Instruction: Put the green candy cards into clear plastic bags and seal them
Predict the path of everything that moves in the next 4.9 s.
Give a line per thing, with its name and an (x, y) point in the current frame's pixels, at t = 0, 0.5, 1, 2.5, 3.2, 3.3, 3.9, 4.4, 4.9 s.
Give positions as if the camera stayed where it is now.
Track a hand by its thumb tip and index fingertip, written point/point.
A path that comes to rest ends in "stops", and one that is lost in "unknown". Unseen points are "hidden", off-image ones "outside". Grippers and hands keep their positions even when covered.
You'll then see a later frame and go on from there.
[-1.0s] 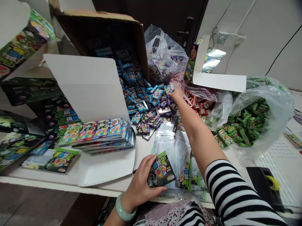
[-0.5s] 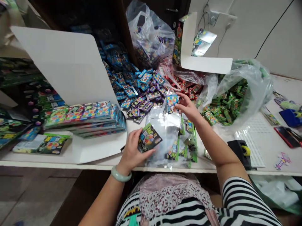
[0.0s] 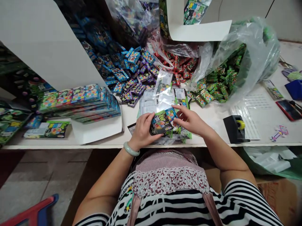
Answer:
black and green printed card in clear bag: (162, 122) (162, 132) (154, 125) (160, 139) (160, 139) (160, 140) (162, 137) (165, 137) (162, 139)
left hand: (162, 134)/(155, 113) (163, 128)/(155, 116) (150, 116)/(142, 102) (156, 123)/(154, 122) (154, 127)/(155, 127) (155, 128)/(154, 126) (158, 125)/(156, 123) (161, 125)/(159, 124) (157, 124)/(157, 126)
right hand: (174, 120)/(169, 107) (170, 123)/(167, 115) (161, 110)/(165, 99) (162, 123)/(165, 121) (165, 127)/(164, 127) (164, 128)/(163, 128) (201, 120)/(201, 121) (193, 118)/(194, 119) (160, 123)/(163, 123)

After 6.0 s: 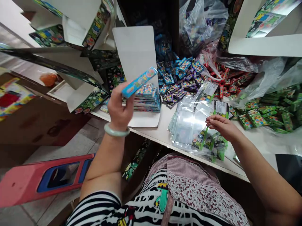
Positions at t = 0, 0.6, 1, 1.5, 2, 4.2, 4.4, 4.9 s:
black and green printed card in clear bag: (140, 82) (134, 87) stops
black and green printed card in clear bag: hidden hidden hidden hidden hidden (191, 122) (188, 126) (190, 141)
left hand: (134, 96)/(132, 88) (140, 96)/(142, 83) (174, 116)/(177, 111) (182, 129)/(178, 116) (185, 130)/(182, 119) (187, 123)/(184, 125) (183, 124)/(182, 122) (190, 132)/(189, 136)
right hand: (208, 120)/(207, 120) (228, 120)/(229, 119) (221, 119)/(229, 115) (190, 125)/(195, 115) (199, 133)/(201, 122) (214, 114)/(216, 108) (212, 115)/(217, 106) (202, 130)/(205, 129)

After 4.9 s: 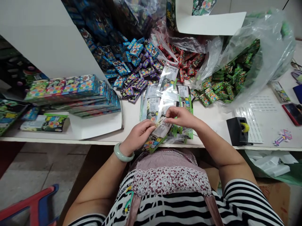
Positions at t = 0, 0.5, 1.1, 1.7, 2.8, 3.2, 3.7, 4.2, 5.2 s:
black and green printed card in clear bag: (157, 135) (159, 116) (156, 116) (167, 126) (166, 137) (164, 139) (163, 141) (165, 140) (166, 137)
left hand: (154, 127)/(156, 130) (153, 119)/(155, 109) (151, 112)/(154, 113) (160, 136)/(162, 125) (161, 124)/(160, 123) (161, 123)/(159, 125) (159, 131)/(160, 124) (161, 129)/(162, 127) (161, 127)/(159, 126)
right hand: (166, 121)/(169, 118) (162, 116)/(159, 116) (162, 116)/(167, 116) (171, 128)/(175, 127) (172, 125)/(172, 124) (168, 124)/(171, 124) (171, 131)/(169, 131) (172, 129)/(170, 128) (198, 118)/(196, 116)

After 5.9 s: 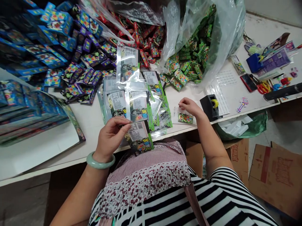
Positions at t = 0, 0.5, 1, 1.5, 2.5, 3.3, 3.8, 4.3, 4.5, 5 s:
black and green printed card in clear bag: (140, 137) (139, 135) (139, 137) (137, 138) (138, 136) (120, 116) (119, 119) (133, 118) (131, 115) (130, 121)
green candy packet: hidden hidden hidden hidden hidden (185, 85) (138, 113) (155, 102) (157, 102) (151, 116)
left hand: (131, 125)/(128, 124) (130, 125)/(127, 124) (133, 124)/(131, 124) (134, 125)/(130, 123) (129, 126)/(130, 121) (106, 117)/(94, 113) (138, 115)/(138, 110) (133, 128)/(130, 104) (131, 126)/(128, 102) (130, 134)/(125, 109)
right hand: (179, 104)/(179, 105) (177, 106)/(177, 107) (140, 120)/(144, 120) (133, 119)/(137, 121) (140, 113)/(138, 113) (187, 83)/(187, 84) (140, 112)/(136, 99) (157, 112)/(153, 92) (157, 113)/(156, 91) (158, 123)/(144, 111)

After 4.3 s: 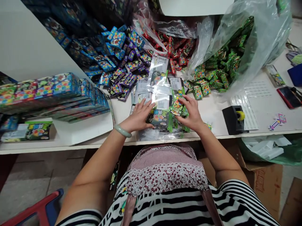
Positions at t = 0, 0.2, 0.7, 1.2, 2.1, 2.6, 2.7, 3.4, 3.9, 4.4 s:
black and green printed card in clear bag: (156, 117) (155, 115) (153, 119) (154, 124) (147, 115) (138, 112) (140, 113) (141, 115) (149, 116) (153, 119)
green candy packet: (177, 105) (180, 106) (172, 118) (172, 124) hidden hidden hidden hidden hidden hidden
red candy packet: hidden hidden hidden hidden (173, 67) (173, 65) (173, 72) (175, 104) (176, 101) (166, 117)
left hand: (154, 126)/(155, 105) (153, 124)/(154, 103) (152, 131)/(151, 108) (153, 136)/(154, 114) (150, 126)/(143, 103) (142, 123)/(131, 101) (143, 124)/(133, 101) (145, 127)/(135, 104) (151, 128)/(144, 105) (154, 132)/(149, 108)
right hand: (178, 115)/(178, 96) (178, 116)/(181, 95) (177, 126)/(167, 112) (177, 132)/(168, 120) (171, 75)/(172, 71) (176, 65)/(176, 67) (174, 70)/(175, 73) (171, 102)/(171, 92) (174, 112)/(172, 91) (165, 129)/(159, 107)

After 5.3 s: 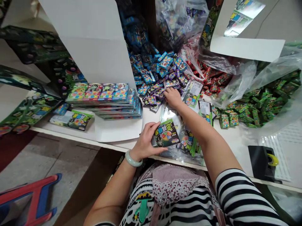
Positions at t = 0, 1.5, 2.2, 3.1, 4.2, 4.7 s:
black and green printed card in clear bag: (166, 134) (169, 130) (180, 136) (180, 136) (167, 125) (178, 134)
purple candy packet: (163, 95) (198, 125) (199, 135) hidden hidden hidden
blue candy packet: hidden hidden hidden hidden (194, 104) (206, 127)
left hand: (167, 149)/(161, 122) (172, 143)/(167, 121) (179, 148)/(179, 125) (179, 149)/(177, 124) (169, 137)/(161, 114) (178, 145)/(176, 122)
right hand: (166, 97)/(164, 94) (201, 138)/(200, 125) (197, 145)/(196, 128) (191, 141)/(189, 132) (196, 105)/(202, 93) (207, 127)/(212, 117)

